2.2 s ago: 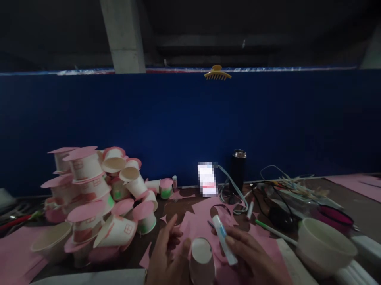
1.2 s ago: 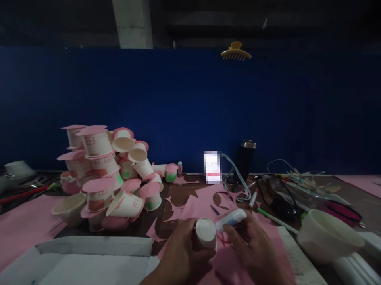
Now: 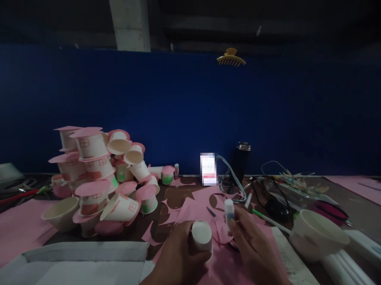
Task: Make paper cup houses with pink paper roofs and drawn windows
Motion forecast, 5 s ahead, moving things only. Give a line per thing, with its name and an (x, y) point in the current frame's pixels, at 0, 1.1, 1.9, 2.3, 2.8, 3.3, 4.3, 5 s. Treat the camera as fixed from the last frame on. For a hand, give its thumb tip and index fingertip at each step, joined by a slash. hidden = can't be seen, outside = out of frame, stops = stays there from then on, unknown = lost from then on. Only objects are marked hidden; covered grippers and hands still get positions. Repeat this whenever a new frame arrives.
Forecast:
white and blue glue tube: (230, 216) (233, 213) (222, 225) (223, 223) (226, 223) (226, 226) (223, 231) (226, 229)
left hand: (201, 253)/(203, 236) (202, 253)/(201, 232) (206, 254)/(201, 232) (207, 255)/(201, 231) (207, 254)/(201, 230) (207, 254)/(201, 231) (216, 267)/(199, 238) (213, 262)/(200, 240)
right hand: (230, 219)/(225, 203) (241, 209)/(236, 213) (223, 222)/(217, 214) (216, 227)/(217, 214) (217, 226)/(221, 223) (217, 230)/(222, 231) (212, 234)/(218, 233) (212, 230)/(224, 238)

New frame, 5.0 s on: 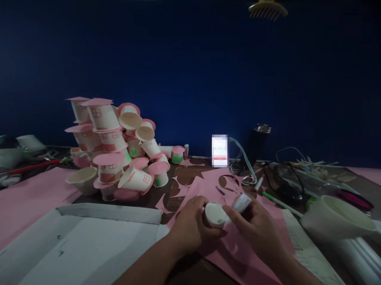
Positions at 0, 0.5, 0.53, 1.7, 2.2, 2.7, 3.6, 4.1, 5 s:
white and blue glue tube: (240, 206) (241, 208) (242, 207) (243, 210) (240, 208) (240, 207) (241, 205) (232, 206) (235, 203)
right hand: (225, 205)/(236, 214) (227, 204)/(234, 210) (228, 203)/(235, 210) (227, 206)/(234, 210) (225, 204)/(234, 214) (226, 207)/(231, 208) (236, 204)/(232, 200) (226, 200)/(229, 210) (223, 207)/(233, 209)

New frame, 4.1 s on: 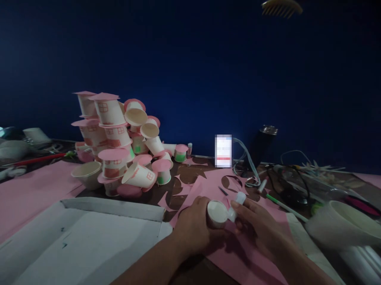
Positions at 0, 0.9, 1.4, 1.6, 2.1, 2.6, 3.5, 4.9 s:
small white paper cup: (217, 215) (216, 215) (216, 214) (216, 214) (212, 211) stops
white and blue glue tube: (236, 207) (240, 204) (245, 206) (243, 205) (245, 201) (239, 204) (241, 200) (238, 212)
left hand: (229, 236)/(214, 210) (227, 234)/(212, 211) (228, 235)/(212, 212) (228, 235)/(212, 212) (223, 226)/(209, 210) (224, 224)/(208, 209) (227, 230)/(206, 209) (220, 224)/(208, 210)
right hand: (231, 200)/(233, 211) (227, 207)/(237, 210) (234, 208)/(238, 208) (233, 206)/(236, 205) (238, 199)/(239, 203) (231, 201)/(232, 203) (234, 197)/(236, 201) (228, 217)/(231, 212)

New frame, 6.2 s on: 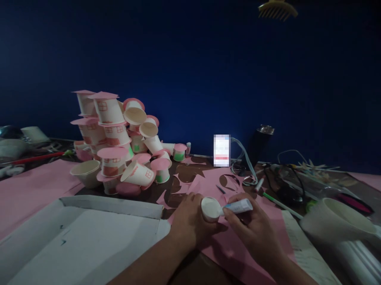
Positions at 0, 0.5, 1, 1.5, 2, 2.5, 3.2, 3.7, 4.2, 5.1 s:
small white paper cup: (210, 211) (211, 212) (216, 216) (218, 217) (217, 216) (216, 215) (213, 212) (215, 213) (214, 211) (212, 209)
left hand: (223, 227)/(207, 209) (226, 232)/(206, 210) (218, 227)/(216, 209) (217, 227)/(215, 214) (218, 226)/(213, 214) (220, 224)/(211, 211) (223, 227)/(209, 211) (226, 235)/(217, 203) (223, 229)/(213, 208) (222, 221)/(211, 207)
right hand: (225, 208)/(230, 208) (234, 203)/(236, 206) (234, 202)/(233, 205) (228, 208)/(229, 207) (229, 212)/(231, 214) (235, 206)/(235, 207) (237, 204)/(237, 210) (230, 204)/(231, 205) (228, 203)/(231, 204) (231, 207)/(232, 204)

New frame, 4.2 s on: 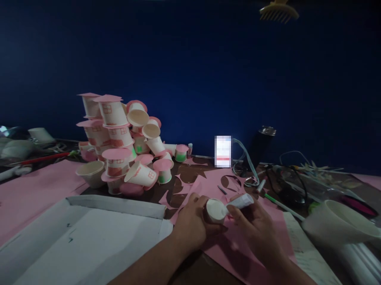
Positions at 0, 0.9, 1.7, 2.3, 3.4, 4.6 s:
left hand: (225, 229)/(214, 209) (223, 222)/(213, 208) stops
right hand: (229, 204)/(232, 205) (232, 208)/(233, 205) (231, 209)/(233, 215) (230, 206)/(233, 204) (231, 206)/(233, 203) (229, 207)/(232, 207)

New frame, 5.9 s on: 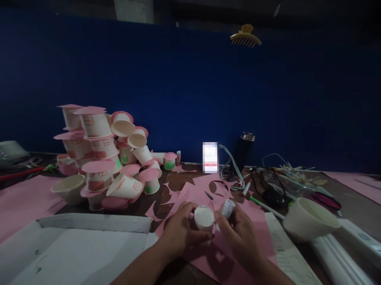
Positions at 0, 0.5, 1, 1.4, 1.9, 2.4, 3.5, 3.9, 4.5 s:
left hand: (211, 237)/(202, 215) (211, 241)/(201, 215) (211, 237)/(202, 212) (210, 227)/(201, 207) (211, 225)/(203, 209) (213, 234)/(205, 209) (210, 229)/(198, 213) (210, 234)/(193, 213) (205, 230)/(204, 212)
right hand: (217, 211)/(221, 219) (218, 207)/(220, 210) (215, 212)/(217, 211) (222, 200)/(221, 204) (220, 203)/(220, 199) (222, 203)/(219, 200) (214, 211)/(213, 210) (216, 208)/(217, 207) (212, 208)/(216, 211)

